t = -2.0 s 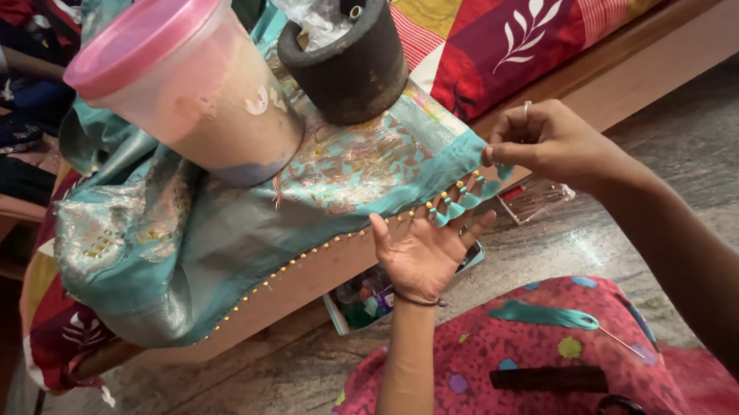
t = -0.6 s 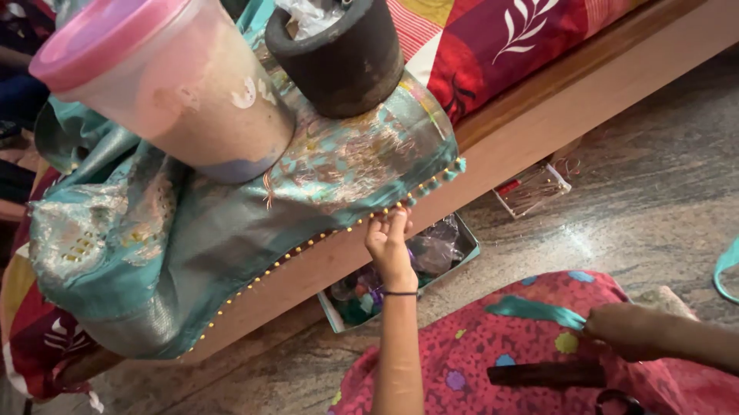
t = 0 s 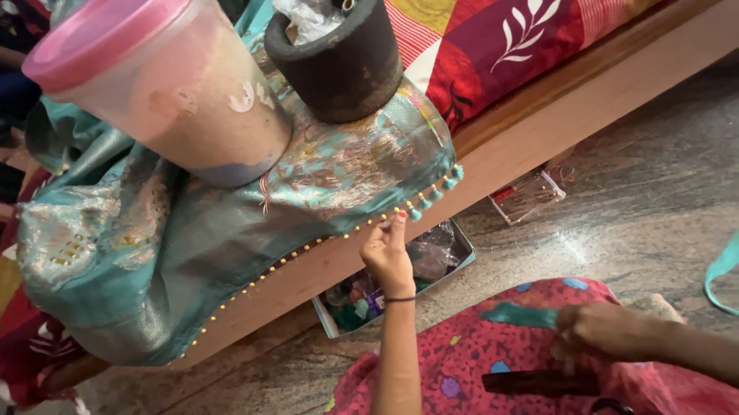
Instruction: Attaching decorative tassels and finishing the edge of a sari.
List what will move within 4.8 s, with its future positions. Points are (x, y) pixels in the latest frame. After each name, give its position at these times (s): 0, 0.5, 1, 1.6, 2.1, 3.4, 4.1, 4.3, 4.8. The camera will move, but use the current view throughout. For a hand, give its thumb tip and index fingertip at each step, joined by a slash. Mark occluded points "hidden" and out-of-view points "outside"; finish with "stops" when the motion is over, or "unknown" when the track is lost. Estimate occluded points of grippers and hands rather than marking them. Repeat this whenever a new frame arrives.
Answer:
teal sari with beaded edge: (242, 219) (243, 211) (240, 213) (240, 210) (242, 209) (231, 225) (232, 231) (229, 231) (235, 228)
teal thread bundle on a needle: (525, 315) (453, 269) hidden hidden (414, 257) (431, 282) (435, 299) (443, 300) (402, 283)
left hand: (401, 217)/(402, 215) (401, 240)/(402, 237) (403, 243)/(403, 242) (396, 246)/(400, 245) (395, 247)/(400, 245) (414, 247)/(415, 232) (392, 241)/(407, 239) (392, 238)/(405, 234) (390, 242)/(403, 230)
right hand: (568, 349)/(577, 347) (424, 237)/(418, 228) (413, 225)/(408, 222) (405, 230)/(403, 227) (403, 230)/(401, 229) (411, 236)/(406, 228) (394, 230)/(390, 228) (395, 228)/(390, 227) (385, 201)/(383, 196)

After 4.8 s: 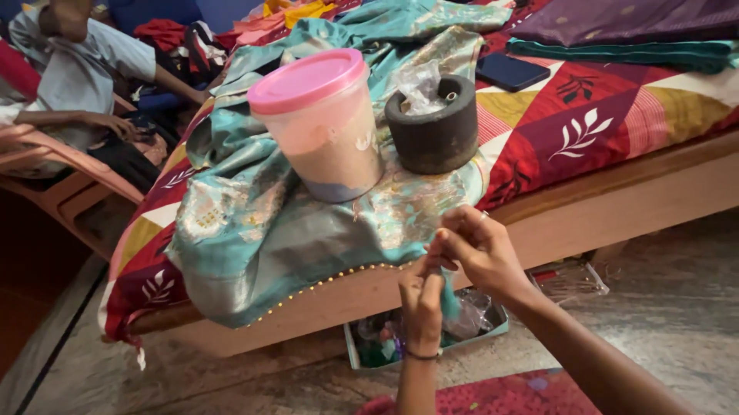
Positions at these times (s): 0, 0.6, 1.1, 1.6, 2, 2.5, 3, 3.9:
teal thread bundle on a needle: (448, 293) (468, 293) (445, 244) (441, 227) (449, 216) (454, 311) (444, 302) (450, 282)
left hand: (439, 266)/(452, 259) (432, 259)/(444, 272) (443, 270)/(457, 276) (440, 274)/(457, 274) (449, 277)/(452, 261) (440, 285)/(430, 288) (440, 291)/(430, 300) (443, 281)/(440, 280)
right hand: (444, 231)/(442, 227) (436, 241)/(434, 236) (442, 158)/(442, 153) (442, 134)/(445, 130) (460, 132)/(464, 128) (464, 385)/(469, 382) (445, 274)/(438, 280) (454, 293)/(441, 296)

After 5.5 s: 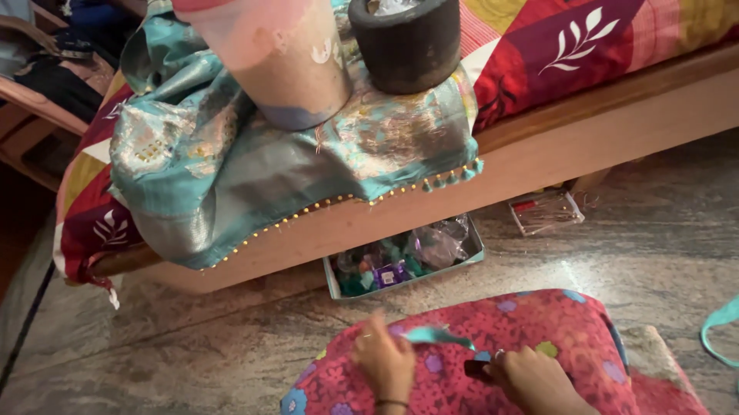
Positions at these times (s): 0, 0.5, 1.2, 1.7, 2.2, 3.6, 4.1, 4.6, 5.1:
teal thread bundle on a needle: (434, 335) (519, 336) (574, 304) (547, 329) (539, 343) (529, 351) (520, 346) (497, 311) (469, 267)
dark brown comb: (508, 372) (571, 356) (662, 333) (594, 298) hidden (588, 363) (582, 329) (569, 320) (556, 311)
left hand: (413, 330)/(405, 320) (507, 334)/(514, 324) (567, 332)/(575, 329) (528, 368)/(541, 367) (516, 378)/(526, 375) (487, 377)/(498, 372) (470, 353)/(478, 347) (470, 290)/(480, 284) (421, 220)/(422, 214)

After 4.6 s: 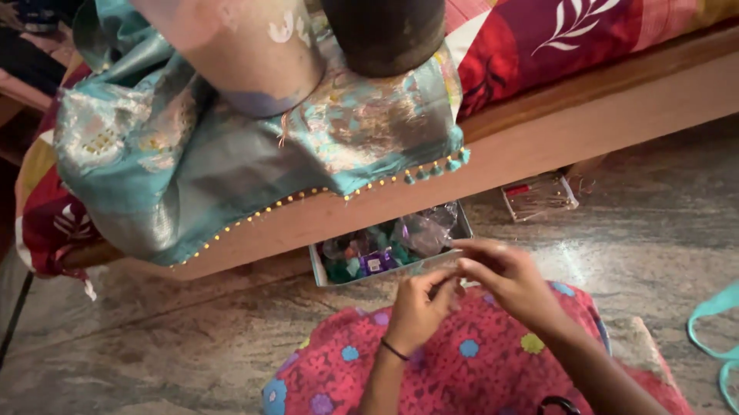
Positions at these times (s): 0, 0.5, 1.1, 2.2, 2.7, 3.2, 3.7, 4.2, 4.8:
teal sari with beaded edge: (256, 152) (258, 151) (268, 134) (265, 141) (263, 136) (261, 132) (261, 134) (258, 131) (256, 129)
teal thread bundle on a needle: (481, 299) (450, 255) hidden (441, 211) (431, 201) (419, 201) (422, 207) (408, 230) hidden
dark brown comb: (551, 301) (534, 288) stops
left hand: (451, 279)/(462, 273) (402, 206)/(403, 199) (396, 208)/(397, 206) (390, 193)/(388, 188) (392, 203)/(395, 204) (387, 207)/(387, 207) stops
right hand: (469, 265)/(462, 254) (439, 220)/(432, 216) (416, 203)/(413, 193) (416, 205)/(413, 198) (409, 195)/(406, 188) (402, 198)/(397, 192) (401, 202)/(396, 194) (400, 207)/(406, 196) (409, 213)/(407, 205)

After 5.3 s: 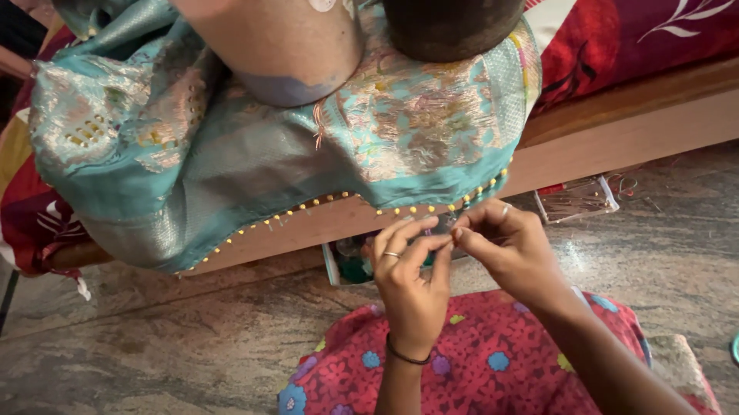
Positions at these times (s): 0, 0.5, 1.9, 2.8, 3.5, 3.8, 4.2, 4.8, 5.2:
teal thread bundle on a needle: hidden (491, 276) hidden hidden (481, 264) (472, 253) (481, 269) (465, 255) (475, 254)
left hand: (446, 244)/(443, 238) (432, 207)/(427, 202) (445, 221)/(442, 218) (445, 227)/(442, 226) stops
right hand: (460, 234)/(457, 231) (479, 247)/(475, 247) (469, 220)/(467, 221) (464, 228)/(462, 225) (465, 222)/(463, 222) (472, 226)/(472, 229) (464, 226)/(463, 228) stops

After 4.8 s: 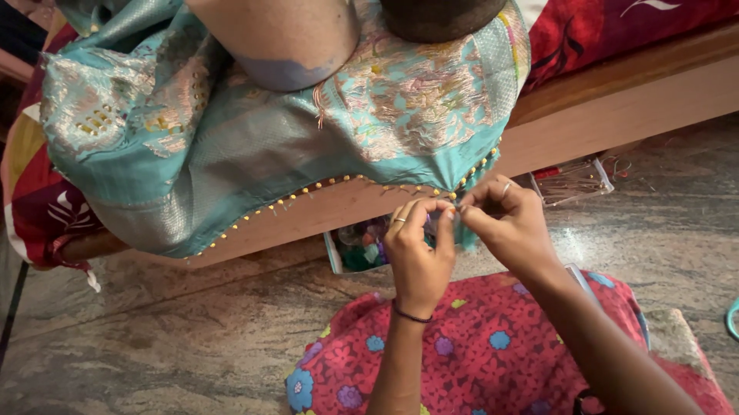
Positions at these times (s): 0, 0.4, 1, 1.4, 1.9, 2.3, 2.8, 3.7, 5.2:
teal thread bundle on a needle: (466, 235) (476, 233) (491, 231) (490, 228) (472, 236) (480, 249) (492, 234) hidden hidden
left hand: (447, 210)/(443, 209) (447, 209)/(443, 209) (450, 211)/(448, 211) (450, 212)/(447, 209) (447, 211)/(445, 209) (452, 207)/(448, 200) (456, 208)/(451, 204) (453, 207)/(453, 200) (449, 196)/(451, 195)
right hand: (467, 207)/(467, 207) (467, 210)/(466, 207) (466, 214)/(469, 206) (467, 216)/(468, 199) (466, 210)/(463, 201) (465, 210)/(463, 204) (471, 206)/(474, 204) (469, 201)/(472, 199) (465, 191)/(466, 188)

